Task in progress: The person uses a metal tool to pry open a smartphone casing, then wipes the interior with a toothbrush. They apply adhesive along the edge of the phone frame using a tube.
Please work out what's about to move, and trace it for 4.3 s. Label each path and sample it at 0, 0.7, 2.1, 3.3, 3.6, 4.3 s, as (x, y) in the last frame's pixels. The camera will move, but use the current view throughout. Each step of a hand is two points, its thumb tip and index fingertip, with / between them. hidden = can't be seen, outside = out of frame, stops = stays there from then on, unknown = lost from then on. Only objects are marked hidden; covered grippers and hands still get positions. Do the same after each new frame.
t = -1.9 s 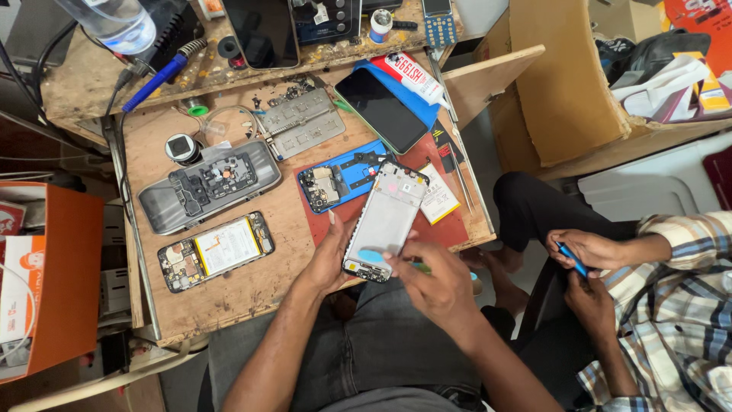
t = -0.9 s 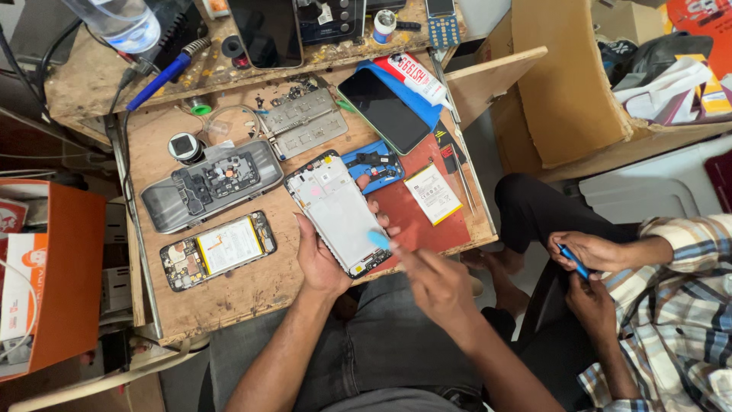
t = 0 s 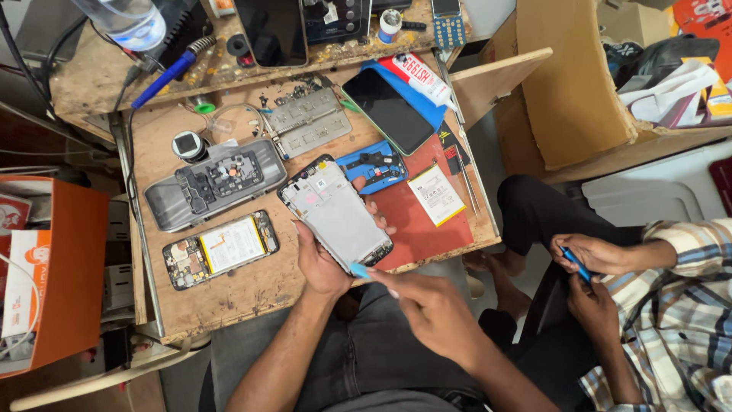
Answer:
grey phone frame with black edges: (336, 215) (335, 212) (349, 217) (355, 224) (355, 224) (345, 212)
blue and green toothbrush: (405, 294) (396, 296) (395, 296) (404, 291) (404, 291) (412, 280)
left hand: (288, 225)/(359, 181) (291, 230)/(357, 180) (295, 219)/(378, 184) (308, 215)/(385, 209) (312, 213)/(384, 209) (309, 222)/(369, 186)
right hand: (403, 296)/(375, 262) (392, 287)/(375, 261) (390, 298)/(364, 272) (396, 291)/(373, 269) (395, 292)/(373, 268) (402, 280)/(387, 253)

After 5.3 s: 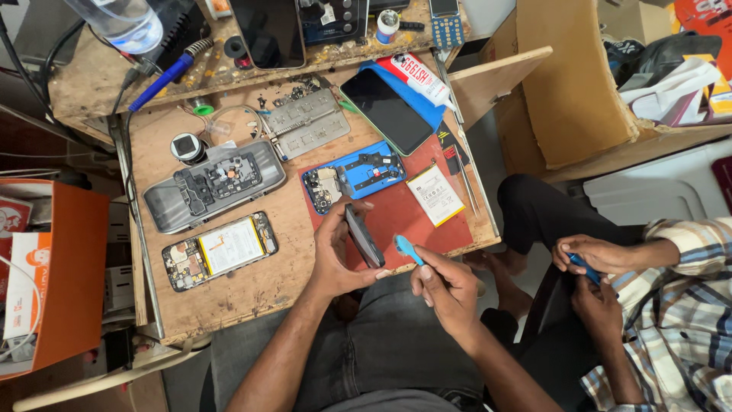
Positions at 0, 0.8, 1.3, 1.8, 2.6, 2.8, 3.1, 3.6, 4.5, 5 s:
grey phone frame with black edges: (363, 237) (385, 264) (392, 281) (391, 279) (387, 289) (386, 288) (384, 293) (383, 289) (381, 289) (376, 293)
blue and green toothbrush: (429, 272) (446, 292) (446, 286) (433, 300) (451, 285) (432, 300) (440, 295) (457, 285) (455, 280) (436, 295)
left hand: (385, 270)/(367, 206) (386, 301)/(415, 218) (401, 295)/(434, 234) (398, 303)/(432, 234) (395, 298)/(430, 256) (389, 309)/(430, 265) (391, 309)/(408, 287) (398, 303)/(426, 262) (390, 305)/(429, 257) (378, 304)/(416, 273)
right hand: (423, 268)/(411, 245) (428, 291)/(425, 275) (431, 278)/(428, 272) (422, 290)/(415, 283) (446, 279)/(437, 269) (427, 293)/(417, 289) (431, 287)/(422, 281) (445, 279)/(438, 273) (449, 282)/(440, 270) (436, 283)/(428, 275)

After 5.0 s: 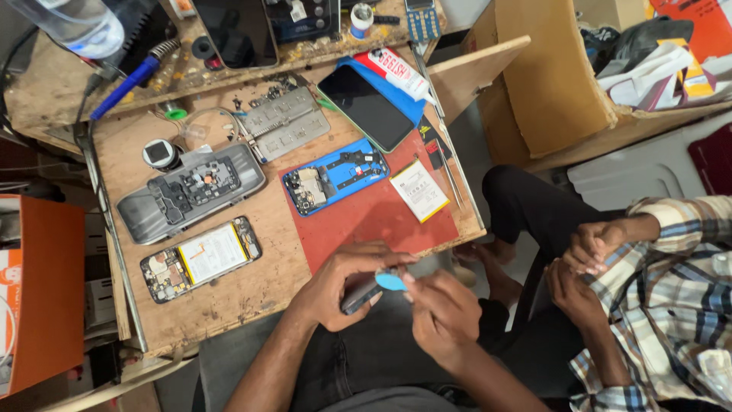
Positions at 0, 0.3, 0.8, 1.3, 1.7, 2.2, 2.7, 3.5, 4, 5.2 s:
grey phone frame with black edges: (363, 293) (361, 284) (341, 273) (396, 249) (405, 248) (401, 250) (391, 245) (382, 244) (385, 287) (375, 266)
blue and green toothbrush: (423, 292) (426, 279) (422, 261) (471, 246) (442, 264) (436, 254) (438, 259) (466, 245) (437, 299) (432, 279)
left hand: (366, 304)/(402, 271) (375, 295)/(405, 255) (322, 282)/(359, 242) (372, 264)/(388, 240) (368, 269)/(404, 238) (361, 270)/(391, 241) (348, 269)/(382, 242) (351, 256)/(363, 237) (395, 298)/(400, 273) (360, 279)/(402, 248)
right hand: (423, 280)/(413, 272) (428, 276)/(418, 265) (393, 274)/(401, 248) (443, 238)/(450, 224) (426, 258)/(422, 241) (418, 247)/(410, 230) (427, 242)/(428, 253) (455, 240)/(455, 219) (405, 285)/(401, 265) (415, 276)/(414, 272)

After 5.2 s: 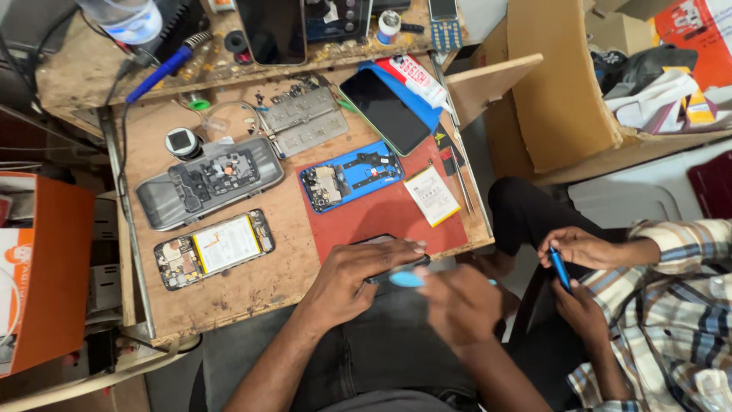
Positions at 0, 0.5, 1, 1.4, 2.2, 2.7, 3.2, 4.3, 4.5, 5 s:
grey phone frame with black edges: (389, 265) (384, 254) (398, 266) (381, 202) (367, 196) (366, 191) (391, 204) (386, 257) (385, 257) (384, 263)
blue and green toothbrush: (444, 280) (463, 254) (479, 283) (488, 230) (463, 202) (465, 198) (467, 209) stops
left hand: (372, 277)/(418, 249) (371, 257)/(381, 243) (306, 232)/(395, 227) (367, 230)/(366, 204) (354, 235)/(352, 208) (356, 227)/(347, 201) (393, 244)/(333, 181) (390, 260)/(377, 199) (387, 254)/(376, 200) (379, 245)/(375, 200)
right hand: (426, 278)/(426, 273) (458, 252)/(452, 232) (457, 261)/(456, 258) (459, 230)/(472, 204) (461, 219)/(461, 184) (473, 217)/(458, 189) (413, 257)/(416, 245) (393, 277)/(398, 261) (393, 278)/(399, 263) (393, 287)/(402, 287)

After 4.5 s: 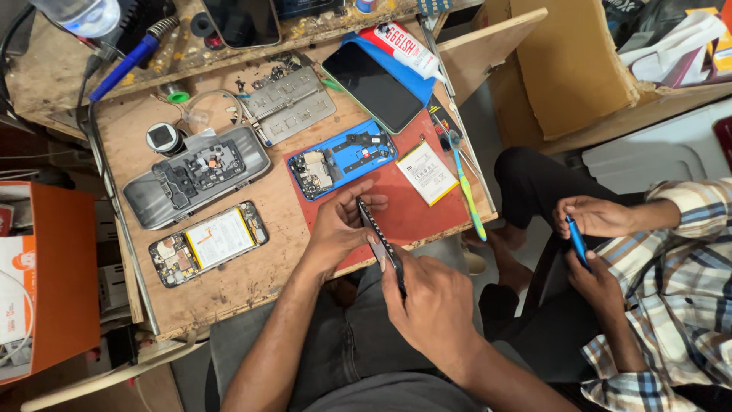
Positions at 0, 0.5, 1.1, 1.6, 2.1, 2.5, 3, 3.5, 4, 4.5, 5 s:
grey phone frame with black edges: (380, 243) (380, 249) (379, 244) (379, 247) (379, 250) (382, 253) (383, 255) (385, 259) (385, 275) (350, 214) (367, 235)
left hand: (382, 239)/(371, 183) (376, 230)/(371, 184) (374, 229)/(372, 191) (373, 228)/(374, 196) (372, 229)/(374, 198) (372, 229)/(374, 203) (370, 225)/(375, 208) (372, 226)/(376, 210) (367, 271)/(364, 252) (365, 236)/(355, 195) (367, 223)/(364, 180)
right hand: (386, 264)/(393, 248) (386, 274)/(397, 273) (385, 270)/(391, 263) (384, 271)/(392, 273) (384, 285)/(400, 295) (386, 284)/(403, 294) (383, 278)/(400, 283) (381, 281)/(404, 287) (397, 294)/(410, 292) (375, 269)/(400, 272) (387, 280)/(414, 302)

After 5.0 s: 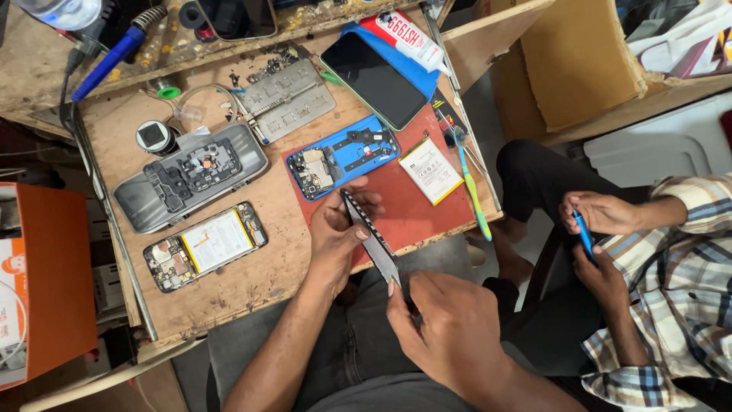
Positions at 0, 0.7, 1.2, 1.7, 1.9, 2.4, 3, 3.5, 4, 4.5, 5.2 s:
grey phone frame with black edges: (371, 240) (378, 242) (395, 266) (391, 262) (392, 262) (391, 262) (390, 187) (422, 201) (622, 189) (625, 184) (622, 181)
left hand: (370, 228)/(366, 180) (372, 226)/(366, 190) (385, 238)/(372, 221) (385, 254)/(385, 192) (388, 253)/(385, 193) (390, 263)/(375, 179) (356, 214)/(345, 217) (411, 242)/(403, 213) (402, 235)/(406, 217) stops
right hand: (391, 288)/(420, 311) (397, 291)/(419, 299) (411, 284)/(422, 276) (396, 287)/(407, 286) (395, 285)/(407, 282) (394, 283)/(409, 285) (398, 255)/(410, 218) (434, 251)/(449, 244) (623, 232)/(627, 229) (631, 228)/(631, 230) (644, 227)/(646, 230)

